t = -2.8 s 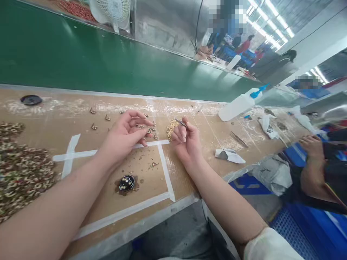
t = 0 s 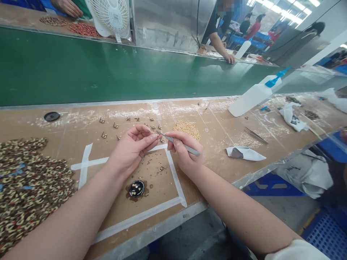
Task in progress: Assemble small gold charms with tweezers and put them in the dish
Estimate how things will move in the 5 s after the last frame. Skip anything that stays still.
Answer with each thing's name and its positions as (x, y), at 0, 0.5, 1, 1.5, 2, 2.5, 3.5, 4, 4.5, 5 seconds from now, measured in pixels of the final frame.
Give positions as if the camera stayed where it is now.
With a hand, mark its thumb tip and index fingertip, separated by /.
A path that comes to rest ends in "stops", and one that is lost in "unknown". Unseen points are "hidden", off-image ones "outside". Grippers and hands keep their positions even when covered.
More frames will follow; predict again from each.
steel tweezers: (181, 144) (182, 146) (184, 132) (194, 133) (199, 190) (195, 189) (168, 119) (177, 114) (177, 119) (179, 118)
small gold charm: (158, 133) (159, 135) (157, 133) (125, 122) hidden hidden hidden hidden hidden hidden
small gold charm: hidden hidden hidden hidden (135, 126) (149, 132) hidden hidden (145, 131) (148, 128)
left hand: (160, 135)/(149, 133) (159, 135)/(143, 137) (156, 132)/(140, 133) (118, 131)/(124, 134) (133, 130)/(135, 124) (149, 137)/(149, 137) (136, 117)/(134, 143) (131, 114)/(130, 130) (148, 121)/(141, 145) (149, 123)/(147, 137)
right hand: (176, 140)/(165, 136) (176, 140)/(164, 138) (186, 130)/(177, 119) (183, 130)/(182, 124) (183, 189)/(179, 190) (182, 186)/(179, 193) (157, 119)/(156, 124) (160, 116)/(157, 118) (158, 124)/(154, 132) (161, 121)/(155, 131)

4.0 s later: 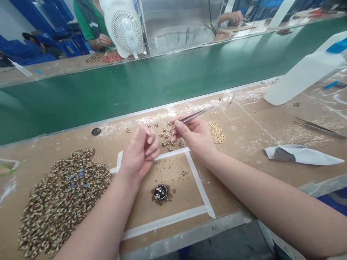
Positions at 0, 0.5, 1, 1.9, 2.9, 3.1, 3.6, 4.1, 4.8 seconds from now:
steel tweezers: (191, 117) (190, 123) (193, 122) (186, 119) (183, 119) (188, 117) (194, 112) (164, 167) (161, 174)
small gold charm: hidden (161, 138) (163, 135) (169, 146) (170, 143) (172, 144) hidden hidden hidden
small gold charm: (183, 174) (183, 174) (183, 174) (183, 174) (183, 174) (183, 174) (185, 174) (174, 142) (175, 136)
left hand: (146, 124)/(148, 138) (162, 129)/(159, 151) (163, 130)/(164, 143) (170, 143)/(171, 151) (173, 142)/(171, 150) (170, 136)/(173, 148) (188, 175)/(186, 173) (173, 147)/(171, 145) (173, 140)/(173, 137)
right hand: (172, 123)/(172, 124) (170, 131)/(169, 138) (172, 129)/(170, 137) (171, 130)/(171, 141) (168, 132)/(172, 142) (175, 122)/(175, 136) (181, 116)/(178, 132) (150, 194)/(158, 195) (152, 201)/(160, 199)

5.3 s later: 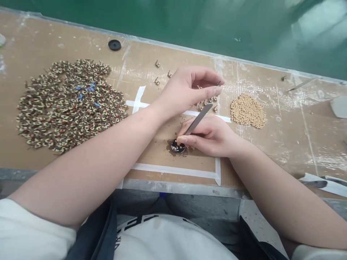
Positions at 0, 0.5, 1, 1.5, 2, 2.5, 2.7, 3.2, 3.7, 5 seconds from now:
steel tweezers: (195, 124) (224, 94) (221, 94) (195, 114) (194, 115) (263, 66) (266, 62) (254, 66) (249, 68) (318, 40)
small gold charm: (223, 86) (225, 83) (221, 85) (218, 86) (219, 86) (228, 77) (225, 77) (224, 83) (224, 84) (211, 72)
left hand: (226, 90)/(225, 87) (223, 88)/(221, 86) (218, 90)/(217, 85) (223, 91)/(216, 87) (223, 90)/(216, 86) (227, 84)/(221, 83) (225, 84)/(217, 81) (222, 91)/(210, 85) (221, 93)/(209, 85) (203, 81)/(202, 74)
right hand: (177, 143)/(183, 148) (203, 108)/(198, 126) (204, 103)/(198, 122) (175, 133)/(190, 143) (174, 134)/(189, 145) (277, 46)/(244, 82) (272, 46)/(243, 78) (253, 52)/(231, 80) (247, 56)/(228, 83) (310, 26)/(259, 59)

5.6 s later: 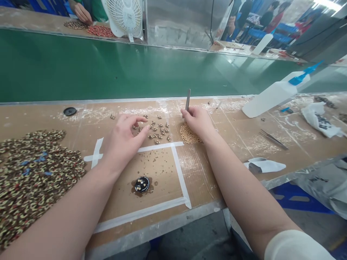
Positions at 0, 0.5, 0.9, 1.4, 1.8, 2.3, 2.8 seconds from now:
steel tweezers: (187, 106) (190, 102) (181, 115) (178, 114) stops
left hand: (148, 127)/(147, 123) (158, 129)/(159, 135) (159, 126)/(160, 136) (159, 127)/(158, 137) (160, 126)/(158, 137) (161, 128)/(159, 137) (161, 131)/(161, 138)
right hand: (182, 110)/(185, 120) (178, 105)/(175, 116) (165, 120)/(162, 126) stops

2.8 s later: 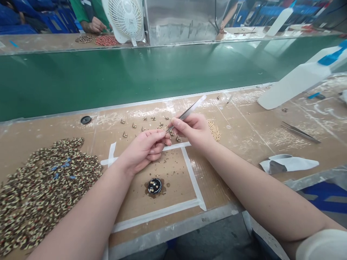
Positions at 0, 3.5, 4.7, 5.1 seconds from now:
steel tweezers: (185, 114) (187, 107) (194, 110) (183, 113)
small gold charm: (166, 132) hidden (166, 131) (171, 137)
left hand: (169, 132)/(169, 140) (165, 123)/(149, 125) (167, 133)/(159, 127) (172, 138)/(165, 131)
right hand: (170, 120)/(169, 129) (165, 115)/(164, 114) (181, 114)/(174, 129) (176, 118)/(174, 132)

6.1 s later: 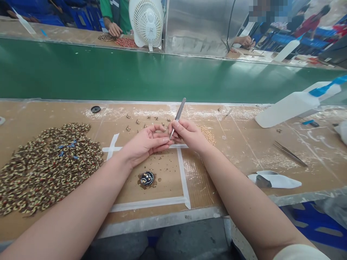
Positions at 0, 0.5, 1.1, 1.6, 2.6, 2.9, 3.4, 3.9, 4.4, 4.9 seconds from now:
steel tweezers: (177, 118) (179, 117) (182, 118) (183, 118) (152, 158) (151, 161) (156, 151) (182, 118) stops
small gold charm: hidden hidden hidden hidden hidden (160, 127) (167, 131) stops
left hand: (169, 139)/(163, 132) (170, 139)/(155, 135) (168, 137)/(150, 138) (130, 139)/(131, 140) (128, 131)/(131, 131) (160, 130)/(159, 125) (168, 138)/(166, 128) (169, 138)/(170, 131) (169, 137)/(167, 129) (169, 136)/(164, 129)
right hand: (172, 121)/(171, 134) (173, 120)/(171, 132) (174, 119)/(171, 132) (174, 122)/(171, 134) (143, 171)/(153, 177) (142, 172)/(155, 177) (147, 162)/(152, 172) (181, 111)/(178, 126) (172, 115)/(172, 129) (172, 115)/(171, 127)

